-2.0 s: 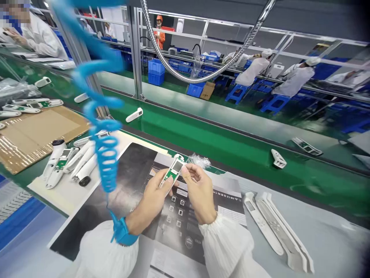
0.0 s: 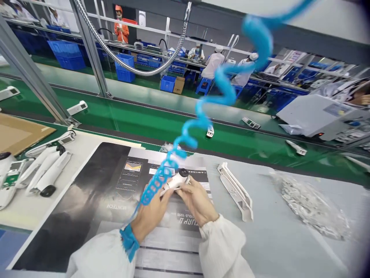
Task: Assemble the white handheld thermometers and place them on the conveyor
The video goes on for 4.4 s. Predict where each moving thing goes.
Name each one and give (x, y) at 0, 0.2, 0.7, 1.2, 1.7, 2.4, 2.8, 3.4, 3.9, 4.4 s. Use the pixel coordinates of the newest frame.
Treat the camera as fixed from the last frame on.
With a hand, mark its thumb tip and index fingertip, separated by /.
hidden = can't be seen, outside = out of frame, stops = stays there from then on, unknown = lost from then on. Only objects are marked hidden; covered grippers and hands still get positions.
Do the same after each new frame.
white thermometer body: (175, 182) (171, 184) (172, 189) (160, 188) (162, 183) (126, 119) (110, 115) stops
white thermometer body: (210, 131) (210, 131) (210, 131) (210, 131) (210, 131) (180, 124) (166, 139) (141, 156) (142, 171) (161, 177)
left hand: (171, 188)/(172, 179) (167, 190)/(170, 182) (176, 205)/(173, 192) (176, 193)/(174, 179) (167, 194)/(167, 184) (137, 131)/(135, 129) (164, 151)/(165, 148) (151, 162)/(153, 170) (139, 182)/(144, 172) (156, 174)/(160, 174)
right hand: (180, 181)/(180, 174) (181, 185)/(178, 177) (194, 171)/(181, 176) (182, 180)/(171, 180) (179, 178)/(168, 179) (185, 128)/(178, 126) (177, 132)/(173, 141) (177, 155)/(177, 159) (205, 158)/(206, 161) unknown

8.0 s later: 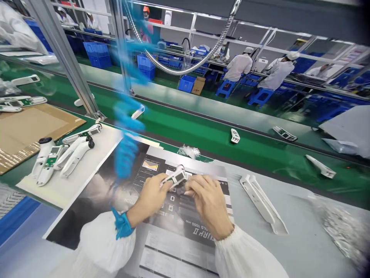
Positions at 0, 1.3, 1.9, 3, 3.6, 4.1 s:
white thermometer body: (175, 178) (176, 179) (208, 180) hidden (207, 207) (210, 214)
white plastic cover: (263, 204) (257, 203) (214, 196) (240, 217) (208, 213) (209, 220)
left hand: (171, 181)/(173, 188) (172, 177)/(174, 176) (204, 189)/(204, 178) unknown
right hand: (189, 184)/(189, 191) (256, 190)/(250, 185) (220, 176)/(213, 167) (260, 211)/(246, 199) (211, 209)/(206, 192) (228, 193)/(214, 200)

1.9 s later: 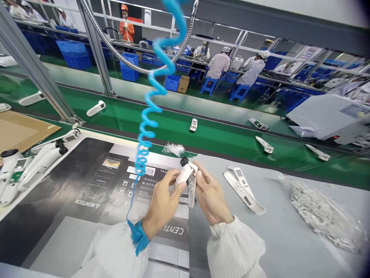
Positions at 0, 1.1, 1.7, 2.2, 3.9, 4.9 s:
white thermometer body: (183, 174) hidden (184, 199) (188, 206) (131, 108) (103, 108)
white thermometer body: (194, 124) (194, 124) (194, 124) (194, 124) (157, 111) (146, 166)
white plastic cover: (193, 188) (217, 204) (187, 205) (189, 211) hidden hidden
right hand: (198, 169)/(193, 161) (234, 196)/(224, 187) (191, 201)/(188, 186) (205, 184)/(193, 192) unknown

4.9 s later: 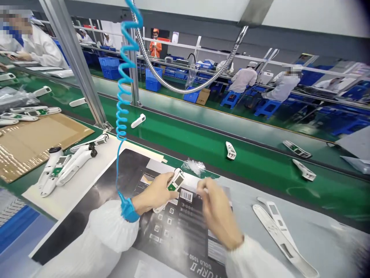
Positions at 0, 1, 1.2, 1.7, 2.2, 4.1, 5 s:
white thermometer body: (172, 186) (188, 208) (191, 204) (225, 248) (229, 256) (138, 125) (138, 125)
white thermometer body: (231, 150) (231, 150) (231, 150) (231, 150) (231, 150) (200, 153) (158, 190)
white plastic cover: (283, 241) (238, 234) (193, 228) (211, 246) (219, 253) hidden hidden
left hand: (181, 194)/(183, 184) (185, 187)/(183, 198) (184, 190)/(184, 194) (207, 243)/(212, 233) (217, 265)/(211, 234) (206, 158)/(204, 143) (167, 183)/(165, 188)
right hand: (201, 184)/(197, 190) (222, 215)/(229, 225) (193, 222)/(192, 216) (215, 250)/(219, 231) (234, 215)/(219, 220) (221, 214)/(217, 207) (206, 167)/(207, 164)

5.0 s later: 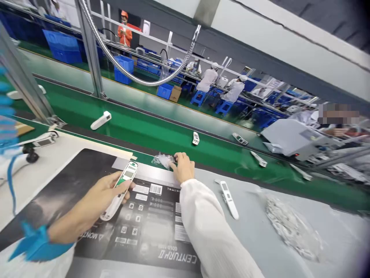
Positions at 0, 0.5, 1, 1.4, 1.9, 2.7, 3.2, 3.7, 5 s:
white thermometer body: (120, 189) (143, 180) (163, 172) (187, 136) (193, 134) (205, 149) (209, 155) (218, 184) (189, 226)
white thermometer body: (195, 138) (195, 138) (195, 138) (195, 138) (192, 133) (205, 148) (207, 152) (216, 183) (200, 203)
white plastic cover: (228, 198) (240, 197) (244, 210) (247, 222) (247, 222) (247, 222) (247, 222) (244, 222) (186, 223)
small white button piece: hidden (225, 196) (225, 193) (255, 228) (273, 240) (248, 219) (247, 221) hidden hidden
right hand: (176, 160)/(177, 157) (239, 191)/(235, 195) (226, 192)/(225, 190) (263, 234)/(255, 228) (267, 235)/(270, 238) (249, 218)/(245, 218) (250, 219)/(245, 218) (248, 211)/(254, 211) (198, 221)/(185, 209)

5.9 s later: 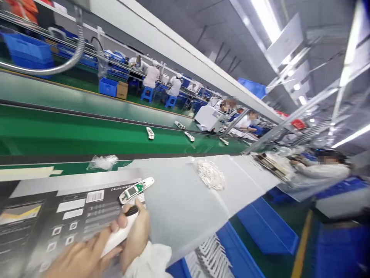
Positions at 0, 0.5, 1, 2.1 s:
white thermometer body: (120, 230) (106, 222) (71, 169) (0, 137)
white thermometer body: (136, 190) (136, 190) (136, 190) (97, 198)
right hand: (145, 191)/(127, 208) (121, 214)/(107, 211) (143, 207)/(141, 203) (108, 187)/(107, 183)

